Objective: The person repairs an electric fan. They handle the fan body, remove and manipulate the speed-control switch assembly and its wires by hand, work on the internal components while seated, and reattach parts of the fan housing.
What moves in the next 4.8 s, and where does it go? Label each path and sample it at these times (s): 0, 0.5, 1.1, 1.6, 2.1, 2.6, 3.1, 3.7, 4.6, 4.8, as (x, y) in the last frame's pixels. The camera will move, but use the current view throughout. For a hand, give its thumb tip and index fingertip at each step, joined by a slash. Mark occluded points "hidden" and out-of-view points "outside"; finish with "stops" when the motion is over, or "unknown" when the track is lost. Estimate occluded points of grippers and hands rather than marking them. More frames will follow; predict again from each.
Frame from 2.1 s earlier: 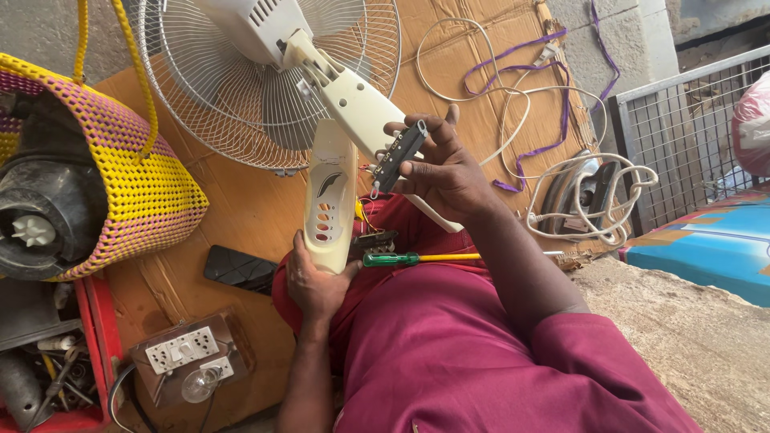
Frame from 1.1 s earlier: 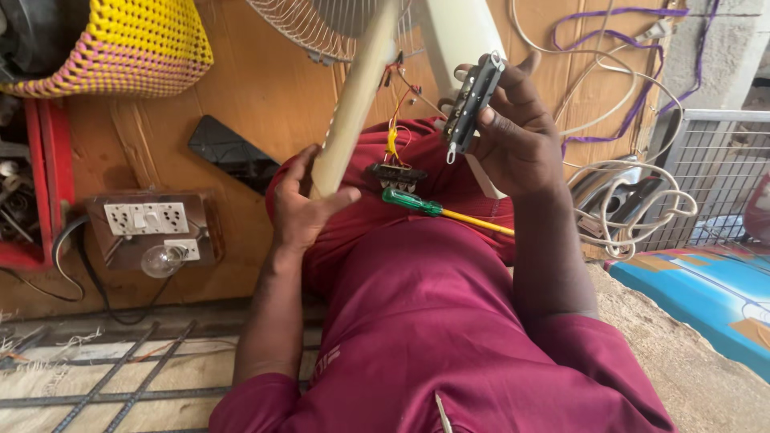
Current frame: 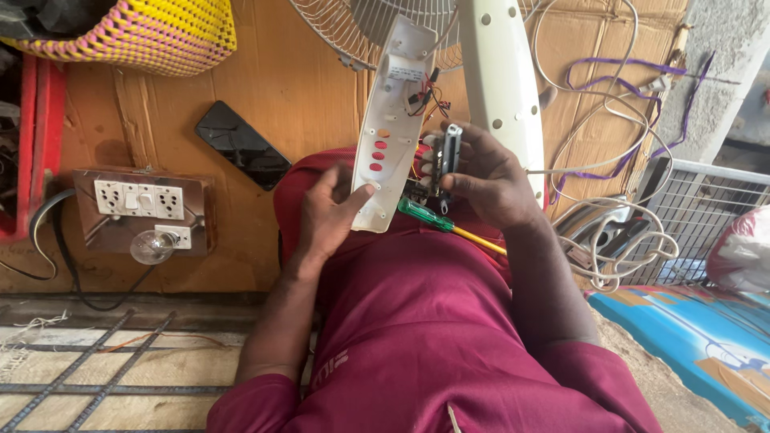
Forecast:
grey-black push-button switch with metal tabs: (445, 162) (411, 171) (469, 166) (456, 174) (429, 174) (437, 182) (438, 168) (431, 169) (423, 166) (420, 159)
left hand: (369, 188)/(363, 176) (397, 171)/(406, 138) (441, 171)/(448, 145) (430, 166)/(448, 150) (425, 167)/(418, 170) (413, 183)/(404, 187) (412, 172)/(412, 163) (396, 174)/(409, 140) (390, 191)/(385, 148) (394, 189)/(385, 147)
right hand: (447, 180)/(445, 126) (429, 187)/(411, 163) (490, 181)/(477, 152) (478, 185)/(465, 165) (451, 173)/(443, 156) (438, 204)/(428, 172) (446, 188)/(437, 156) (441, 186)/(432, 158) (475, 183)/(470, 147) (473, 165)/(471, 139)

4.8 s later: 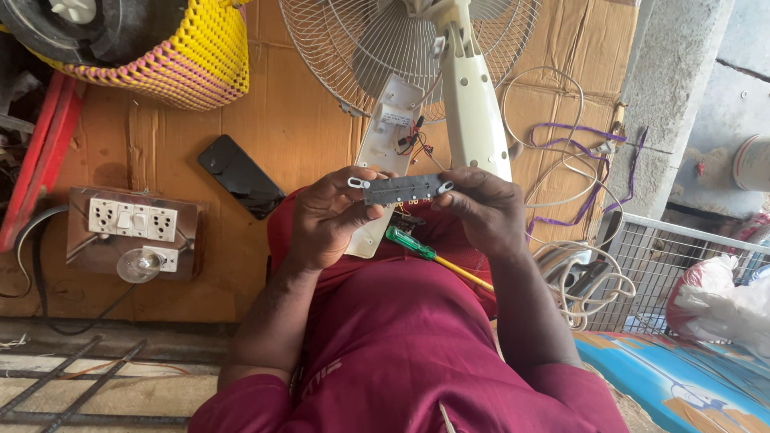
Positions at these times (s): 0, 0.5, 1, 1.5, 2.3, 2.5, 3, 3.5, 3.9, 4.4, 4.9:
grey-black push-button switch with metal tabs: (401, 190) (399, 179) (393, 164) (388, 164) (391, 168) (391, 167) (390, 166) (389, 168) (386, 168) (387, 172) (391, 188)
left hand: (377, 213)/(372, 175) (377, 202)/(366, 166) (376, 196)/(365, 148) (374, 186)/(368, 147) (373, 181)/(373, 146) (370, 179)/(369, 142) (372, 187)/(366, 148) (370, 185)/(365, 150) (380, 175)/(373, 151) (375, 172)/(372, 146) (377, 171)/(380, 148)
right hand: (445, 200)/(444, 178) (441, 191)/(444, 169) (442, 177)/(442, 147) (429, 174)/(425, 148) (429, 185)/(438, 184) (427, 185)/(434, 183) (428, 191)/(428, 169) (423, 191)/(433, 158) (414, 177)/(417, 164) (415, 190)/(413, 173) (407, 204)/(399, 195)

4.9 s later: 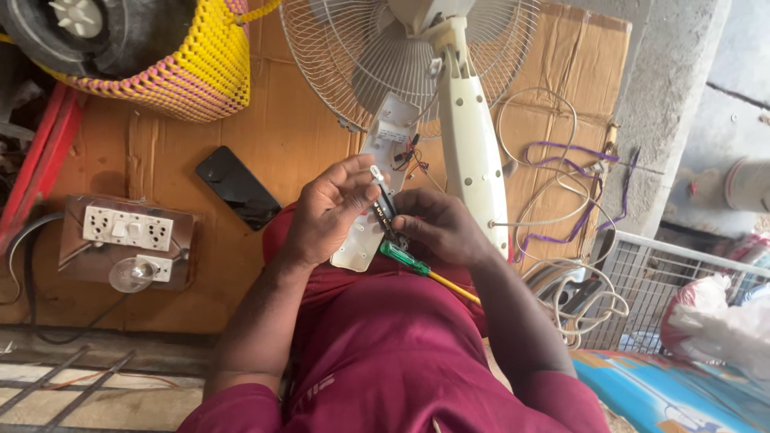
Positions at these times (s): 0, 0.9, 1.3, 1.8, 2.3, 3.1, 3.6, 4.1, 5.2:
white plastic switch panel cover: (381, 162) (381, 162) (381, 162) (361, 171) (365, 167) (370, 168) (370, 167) (374, 167) (376, 171)
grey-black push-button switch with metal tabs: (384, 204) (392, 191) (392, 201) (384, 196) stops
left hand: (370, 188)/(373, 165) (388, 199)/(385, 194) (338, 190)/(333, 176) (353, 202)/(372, 208) (372, 237)/(368, 212) (365, 238)/(365, 214) (366, 237)/(366, 214) (367, 233)/(366, 214) (367, 242)/(364, 207)
right hand: (399, 220)/(392, 211) (390, 215)/(394, 205) (393, 211)/(394, 206) (386, 205)/(395, 196) (377, 205)/(390, 197) (372, 207)/(390, 198) (372, 208)/(389, 198) (373, 208)/(391, 196) (380, 207)/(394, 190)

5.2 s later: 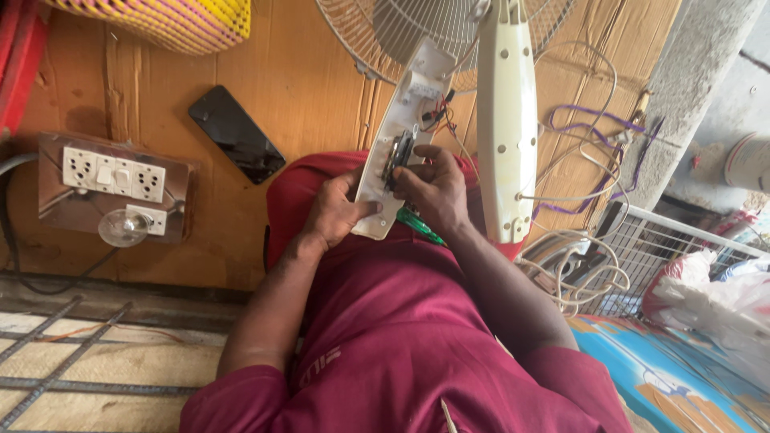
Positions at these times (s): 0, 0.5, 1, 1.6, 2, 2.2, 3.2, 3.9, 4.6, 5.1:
white plastic switch panel cover: (401, 132) (420, 133) stops
grey-black push-button switch with metal tabs: (399, 159) (401, 161) (425, 191) (427, 205) (403, 168) (412, 173) (427, 155) (421, 155) stops
left hand: (382, 207)/(380, 168) (402, 186)/(393, 142) (416, 200)/(430, 173) (431, 216)/(440, 187) (413, 188)/(405, 145) (409, 205)/(409, 153) (386, 178)/(395, 179) (379, 173)/(393, 174) (374, 175)/(386, 178) (376, 177)/(385, 176)
right hand: (399, 171)/(414, 152) (408, 185)/(410, 168) (466, 188)/(441, 172) (472, 199)/(456, 191) (434, 168)/(418, 153) (423, 168)/(418, 156) (443, 153)/(450, 134) (437, 151)/(447, 135) (431, 158)/(443, 148) (429, 154)/(439, 145)

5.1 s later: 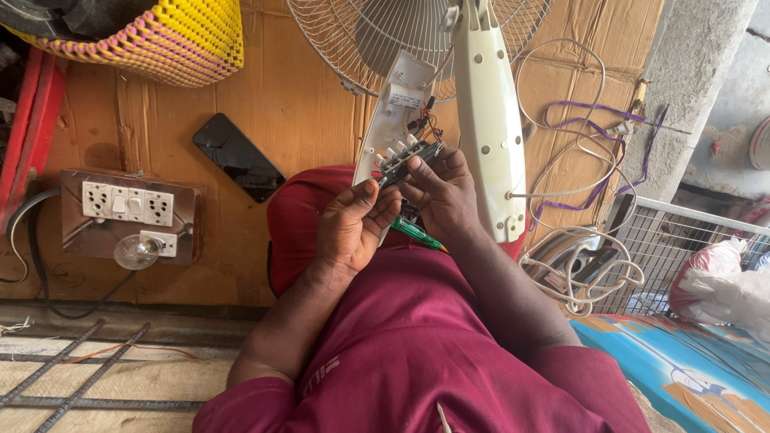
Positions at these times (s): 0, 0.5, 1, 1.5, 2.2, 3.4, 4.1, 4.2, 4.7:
grey-black push-button switch with metal tabs: (405, 165) (405, 162) (398, 192) (384, 182) (343, 192) (376, 188) (355, 195) stops
black wired push-button switch: hidden hidden hidden hidden (412, 211) (406, 211) (422, 214) (423, 215) (427, 226)
left hand: (368, 187)/(377, 185) (384, 197)/(388, 183) (379, 186)/(387, 161) (361, 169)/(380, 150) (338, 166)/(348, 151) (379, 175)/(378, 151) (355, 180)/(357, 157) (355, 180)/(356, 157) (352, 185)/(354, 164)
right hand: (418, 160)/(428, 150) (412, 174)/(417, 141) (429, 195)/(423, 159) (401, 224)/(394, 183) (464, 179)/(462, 164) (414, 208)/(414, 196) (424, 226)/(437, 206) (426, 229)/(441, 208) (428, 240)/(444, 224)

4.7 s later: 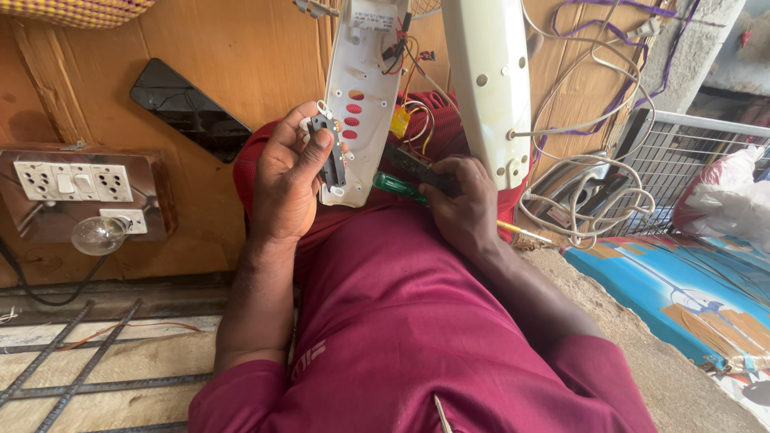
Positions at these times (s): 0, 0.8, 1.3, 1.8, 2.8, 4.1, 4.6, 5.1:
grey-black push-button switch with metal tabs: (327, 150) (353, 164) (339, 153) (335, 149) (329, 145) (336, 152) (337, 150) (354, 158)
black wired push-button switch: (420, 170) (400, 150) (376, 145) (369, 131) (361, 125) (365, 123) (364, 123) (393, 142)
left hand: (323, 135)/(324, 106) (350, 149)/(353, 121) (334, 135)/(338, 108) (329, 135)/(329, 110) (321, 128)/(324, 106) (323, 137)/(328, 110) (326, 133)/(334, 111) (344, 141)/(351, 119)
right hand: (422, 187)/(439, 167) (431, 171)/(429, 153) (380, 185)/(379, 133) (366, 178)/(386, 124) (394, 138)/(394, 106) (380, 115)/(389, 99) (373, 105)/(393, 66) (392, 118)/(393, 95)

